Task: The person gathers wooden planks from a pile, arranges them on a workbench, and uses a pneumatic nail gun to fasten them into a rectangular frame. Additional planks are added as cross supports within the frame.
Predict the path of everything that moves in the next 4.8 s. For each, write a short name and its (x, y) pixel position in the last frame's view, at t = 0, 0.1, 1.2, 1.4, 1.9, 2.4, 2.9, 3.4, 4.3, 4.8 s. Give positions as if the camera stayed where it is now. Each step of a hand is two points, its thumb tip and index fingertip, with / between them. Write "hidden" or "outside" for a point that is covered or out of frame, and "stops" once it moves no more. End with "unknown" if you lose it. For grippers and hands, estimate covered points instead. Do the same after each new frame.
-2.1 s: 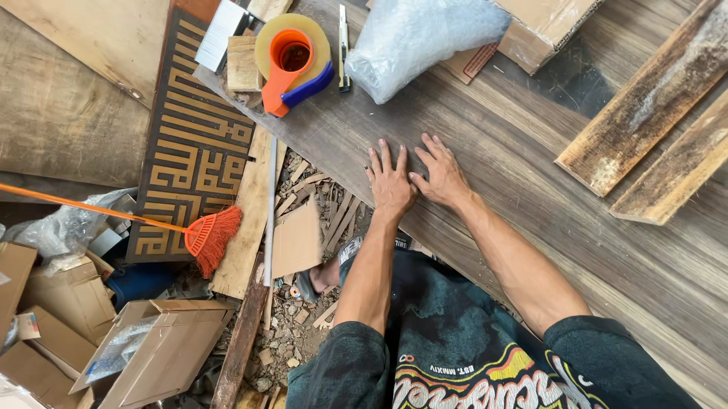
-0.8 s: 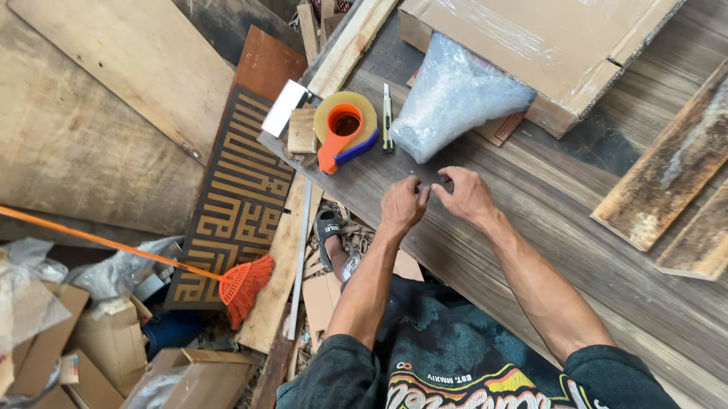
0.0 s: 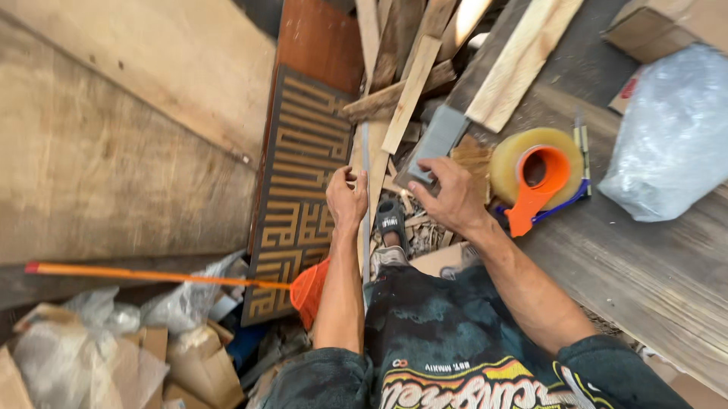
bundle of short wooden planks: (404, 82) (404, 82) (404, 82) (404, 82) (404, 82) (404, 82) (404, 82) (404, 82) (422, 53) (417, 50)
left hand: (363, 171)/(351, 168) (364, 204)/(355, 203) (392, 175)/(373, 165) (365, 139)/(352, 131) (317, 102)/(309, 97) (348, 109)/(341, 103) (385, 87)/(378, 77) (398, 60)/(392, 46) (418, 44)/(410, 41) (406, 55)/(403, 54)
right hand: (412, 184)/(417, 165) (407, 185)/(412, 168) (406, 210)/(405, 180) (364, 167)/(367, 141) (366, 86)/(384, 77) (405, 93)/(422, 97) (422, 88)/(439, 90) (432, 63)/(460, 83) (423, 60)/(437, 54) (410, 55)/(427, 37)

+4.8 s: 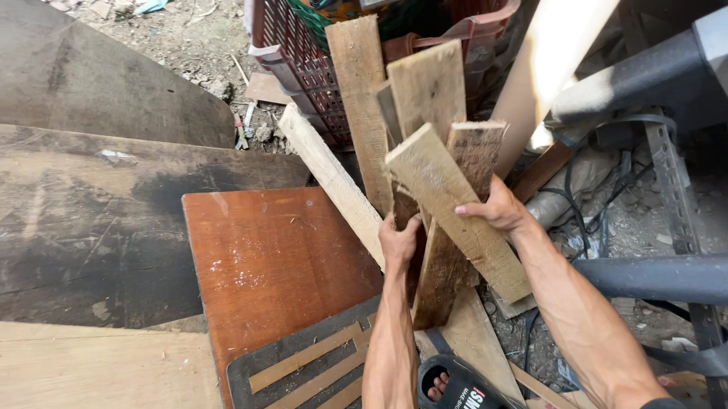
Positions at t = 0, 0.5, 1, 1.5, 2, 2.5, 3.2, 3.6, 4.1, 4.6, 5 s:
bundle of short wooden planks: (449, 199) (359, 227) (308, 272) (322, 295) (316, 302) (303, 338) hidden hidden hidden hidden hidden
tan plank with nail holes: (362, 102) (362, 102) (362, 102) (362, 102) (369, 86) (324, 95) hidden hidden hidden hidden hidden
left hand: (423, 216)/(414, 215) (394, 260)/(372, 234) (327, 290)/(299, 275) (314, 304)/(306, 283) (310, 309)/(300, 289) (300, 352)/(279, 326) unknown
right hand: (446, 215)/(450, 170) (375, 238)/(372, 189) (361, 228)/(378, 204) (375, 238)/(389, 238) (376, 205)/(384, 198) (384, 241)/(396, 223) unknown

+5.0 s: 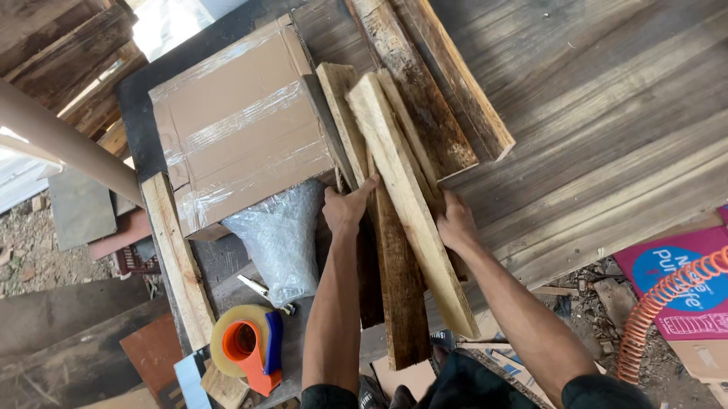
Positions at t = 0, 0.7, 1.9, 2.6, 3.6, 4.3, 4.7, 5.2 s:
bundle of short wooden planks: (396, 202) (396, 202) (389, 199) (393, 186) (417, 183) stops
tan plank with nail holes: (412, 136) (428, 176) (431, 174) (433, 155) hidden (432, 151) stops
pale plank with reddish streak: (179, 261) (179, 261) (179, 261) (179, 261) (175, 250) (152, 196) (341, 125) (387, 155)
left hand: (375, 173)/(331, 191) (385, 181)/(351, 189) (406, 196)/(341, 182) (403, 172)/(349, 161) (224, 305)/(194, 310) (222, 267)/(218, 268) (386, 235)/(356, 228) (433, 243)/(392, 237)
right hand: (437, 214)/(437, 192) (413, 184)/(429, 147) (431, 196)/(441, 178) (425, 184)/(441, 149) (238, 289)/(226, 274) (173, 245)/(193, 227) (354, 181)/(357, 168) (410, 209)/(419, 182)

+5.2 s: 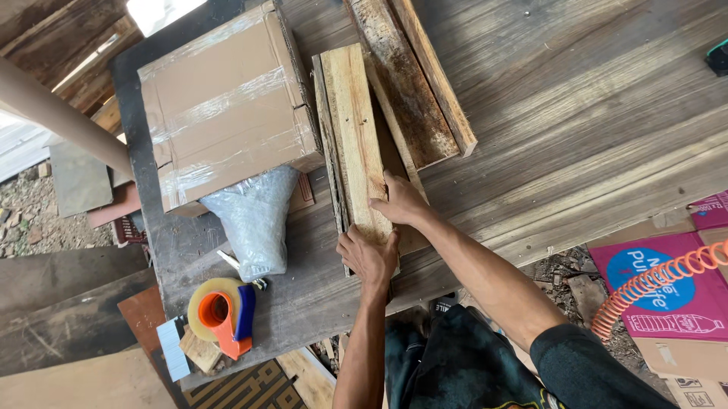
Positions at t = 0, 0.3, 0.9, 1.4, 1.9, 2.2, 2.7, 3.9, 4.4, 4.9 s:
tan plank with nail holes: (396, 134) (405, 153) (408, 147) (471, 76) (571, 32) (586, 18) (526, 50) (558, 42) (549, 46) (563, 42)
long dark plank with whitish stains: (400, 68) (400, 68) (400, 68) (400, 68) (400, 68) (400, 68) (400, 68) (400, 68) (400, 68) (391, 46)
long orange-brown weathered plank: (435, 66) (435, 66) (435, 66) (435, 66) (464, 11) (467, 4) outside outside outside outside
left hand: (393, 233)/(356, 226) (395, 231)/(357, 214) (427, 205)/(404, 186) (476, 148)/(448, 146) (507, 121)/(478, 123) (527, 135)/(478, 122) (551, 110)/(514, 99) (548, 85)/(510, 49) (549, 99)/(511, 65) (453, 140)/(401, 151)
right hand: (371, 201)/(385, 175) (399, 190)/(411, 160) (414, 179)/(420, 161) (484, 107)/(488, 95) (581, 54)/(585, 43) (592, 55)/(603, 36) (559, 83)/(547, 64) (577, 73)/(569, 26) (577, 73)/(563, 28) (589, 71)/(574, 26)

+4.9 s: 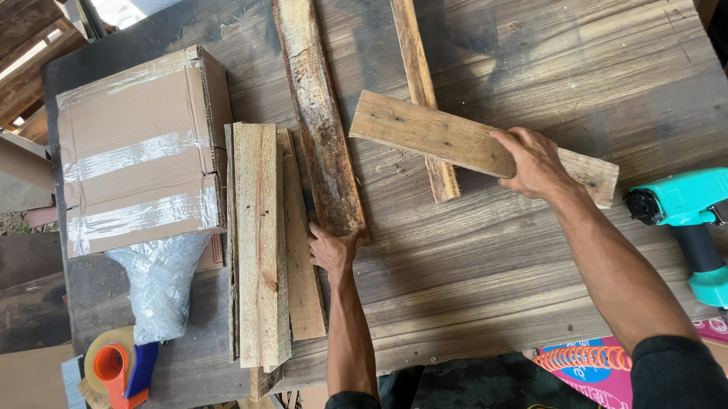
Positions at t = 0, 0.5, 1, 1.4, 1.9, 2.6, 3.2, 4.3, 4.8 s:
tan plank with nail holes: (482, 148) (520, 157) (478, 167) (474, 173) (472, 173) (480, 185) stops
long dark plank with whitish stains: (317, 111) (322, 112) (332, 97) (344, 106) (340, 110) (341, 124) (345, 123) (343, 120) (347, 107)
left hand: (363, 226)/(313, 225) (382, 236)/(326, 225) (365, 212)/(353, 207) (385, 228)/(358, 197) (378, 240)/(356, 196) (379, 242)/(358, 205) (381, 238)/(363, 205) (379, 249)/(357, 208) (377, 255)/(348, 210)
right hand: (501, 185)/(493, 136) (525, 186)/(516, 137) (499, 195)/(484, 152) (462, 204)/(447, 151) (381, 202)/(358, 168) (399, 234)/(374, 212) (402, 233)/(373, 209) (385, 269)/(363, 236) unknown

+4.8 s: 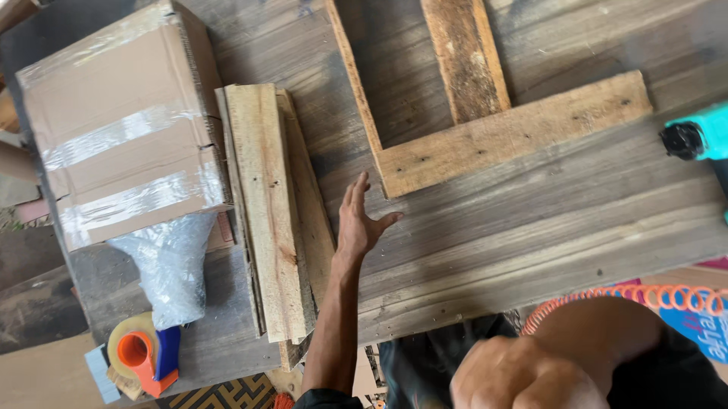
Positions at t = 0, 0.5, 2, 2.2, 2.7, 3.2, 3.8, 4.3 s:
turquoise pneumatic nail gun: (700, 136) (700, 136) outside outside outside (508, 120) (427, 115) (431, 118)
left hand: (402, 219)/(366, 174) (402, 228)/(359, 180) (709, 157)/(662, 119) outside outside (383, 183)/(366, 181) (386, 184)/(384, 187) (390, 184)/(384, 186)

